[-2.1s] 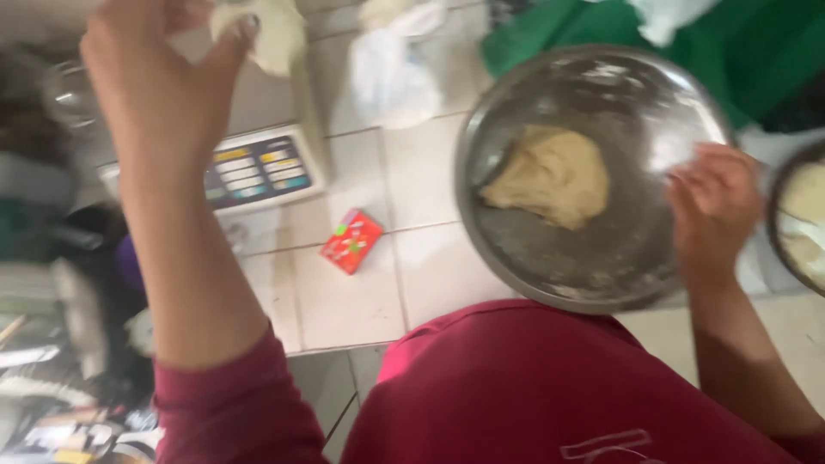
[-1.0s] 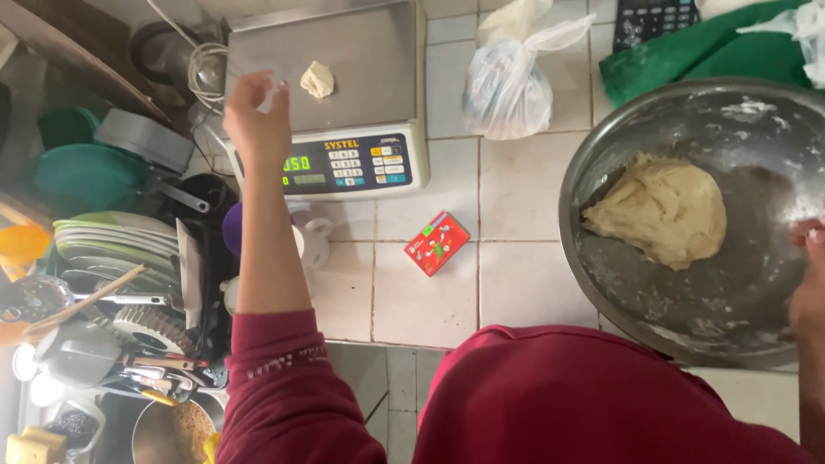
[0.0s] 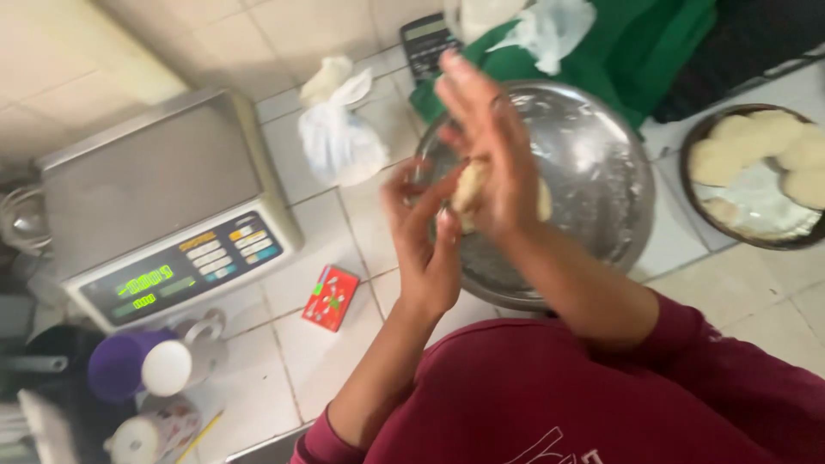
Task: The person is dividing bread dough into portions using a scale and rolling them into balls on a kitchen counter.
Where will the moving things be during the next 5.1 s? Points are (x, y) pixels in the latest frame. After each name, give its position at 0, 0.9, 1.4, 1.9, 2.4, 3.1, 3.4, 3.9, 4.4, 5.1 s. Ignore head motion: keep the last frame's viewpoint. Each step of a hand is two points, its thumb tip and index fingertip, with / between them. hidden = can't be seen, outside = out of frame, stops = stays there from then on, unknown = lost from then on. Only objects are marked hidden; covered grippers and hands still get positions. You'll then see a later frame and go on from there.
small dough portion: (469, 188) (657, 178) (741, 173) outside outside hidden hidden hidden hidden hidden
small dough portion: hidden hidden hidden hidden hidden hidden hidden (474, 224) (466, 213) (154, 165)
large lump of dough: (539, 200) (539, 200) (539, 200) (539, 200) (539, 200) (539, 200) (539, 200) (509, 198) (501, 188) (490, 195)
left hand: (444, 210)/(453, 173) (481, 165)/(574, 151) (672, 120)/(734, 129) (706, 73)/(705, 94) (564, 161)/(556, 168) (421, 249)/(399, 232) (470, 243)/(458, 216) (479, 217)/(465, 205) (466, 218)/(457, 217) (159, 150)/(129, 160)
right hand: (475, 140)/(444, 86) (567, 195)/(571, 158) (749, 163)/(763, 130) (812, 118)/(817, 89) outside outside (758, 165)/(783, 143) (470, 242)/(461, 185) (461, 226)/(462, 210) (584, 207)/(593, 177)

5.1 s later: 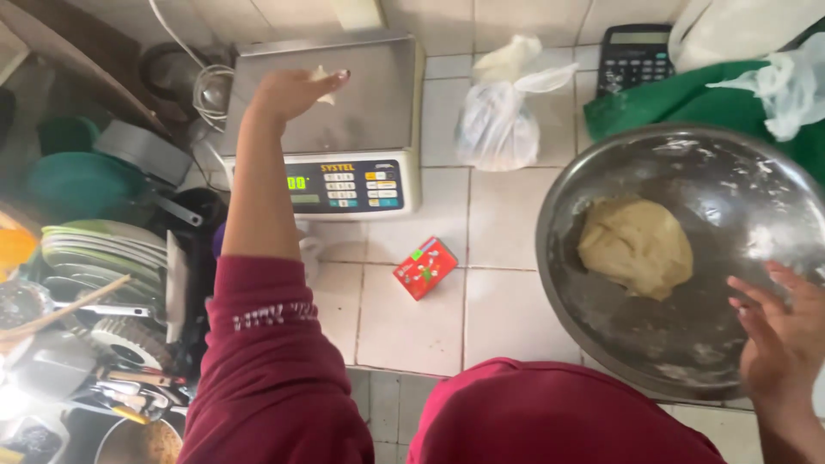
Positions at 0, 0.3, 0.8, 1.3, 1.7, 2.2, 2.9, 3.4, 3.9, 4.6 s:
small dough portion: (325, 88) (315, 91) (315, 91) (315, 91) (315, 91) (315, 91) (315, 91) (315, 91) (357, 69) hidden
small dough portion: hidden hidden hidden hidden hidden (575, 239) (420, 133) (339, 113) (274, 97) (274, 97)
large lump of dough: (637, 246) (637, 246) (637, 246) (627, 240) (624, 240) (620, 233) (611, 234) stops
left hand: (339, 77)/(309, 75) (287, 45)/(284, 51) (545, 280)/(537, 256) (587, 259)/(580, 238) (581, 243)/(570, 232) (572, 249)/(569, 232) (430, 157)/(403, 142) (305, 74)/(252, 62) (362, 85)/(355, 68) (643, 222)/(721, 193)
right hand: (747, 308)/(777, 280) (739, 295)/(749, 271) (711, 268)/(729, 264) (757, 295)/(773, 283) (636, 304)/(656, 254) (561, 253)/(561, 231) (700, 272)/(731, 205) (713, 275)/(734, 237) (723, 275)/(729, 262) (703, 323)/(716, 237)

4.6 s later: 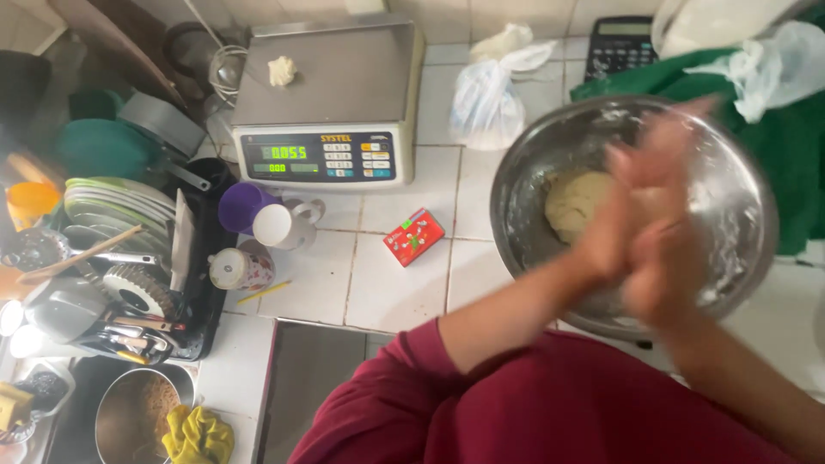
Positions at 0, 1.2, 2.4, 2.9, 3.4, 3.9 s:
left hand: (584, 153)/(661, 136) (673, 213)/(759, 251) outside outside (771, 274)/(776, 267) (491, 254)/(493, 248)
right hand: (623, 228)/(636, 153) (797, 275)/outside outside outside outside outside

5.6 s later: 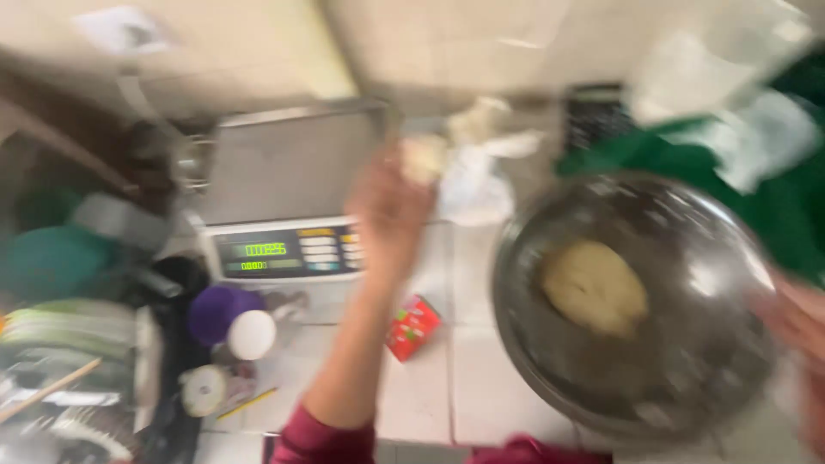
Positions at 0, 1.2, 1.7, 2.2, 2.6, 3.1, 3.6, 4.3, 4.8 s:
small dough portion: (421, 157) hidden outside outside outside outside stops
left hand: (410, 184)/(400, 151) outside outside outside outside outside outside outside outside
right hand: outside/(808, 241) outside outside outside outside outside outside outside outside

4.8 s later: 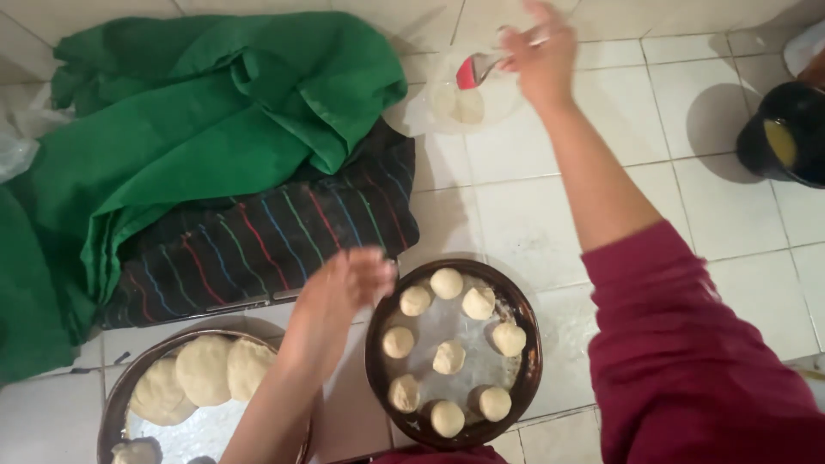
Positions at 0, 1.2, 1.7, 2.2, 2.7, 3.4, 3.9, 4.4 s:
red silicone pastry brush: (490, 64) (446, 146) (454, 90) outside hidden hidden hidden hidden
left hand: (338, 258)/(377, 254) (266, 197)/(386, 152) outside/(182, 233) outside outside outside outside outside
right hand: (507, 34)/(521, 8) (504, 95)/(510, 47) (512, 56)/(517, 50) outside outside outside outside outside

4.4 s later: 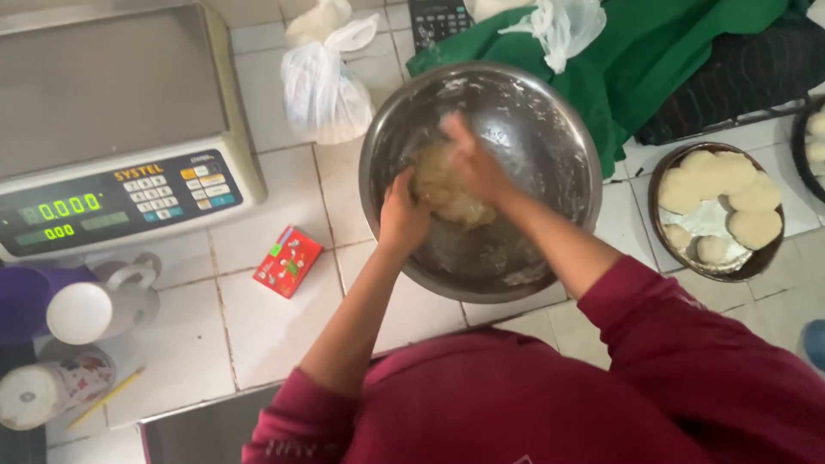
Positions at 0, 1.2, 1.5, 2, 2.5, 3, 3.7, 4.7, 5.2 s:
small dough portion: hidden (435, 190) (453, 195) (446, 189) (106, 90) (119, 123) (119, 123) hidden hidden
large lump of dough: (451, 184) (478, 194) (441, 188) stops
left hand: (427, 198)/(415, 175) (443, 194)/(439, 184) (443, 194)/(441, 184) (427, 202)/(426, 189) (127, 89)/(102, 69) (263, 88)/(234, 66) (359, 144)/(350, 130) (506, 189)/(581, 165) (570, 151)/(607, 157)
right hand: (455, 160)/(455, 123) (425, 204)/(427, 176) (442, 219)/(440, 164) (434, 198)/(450, 161) (505, 207)/(525, 156) (506, 201)/(519, 170) (522, 200)/(535, 181) (522, 184)/(559, 125) (642, 240)/(633, 185)

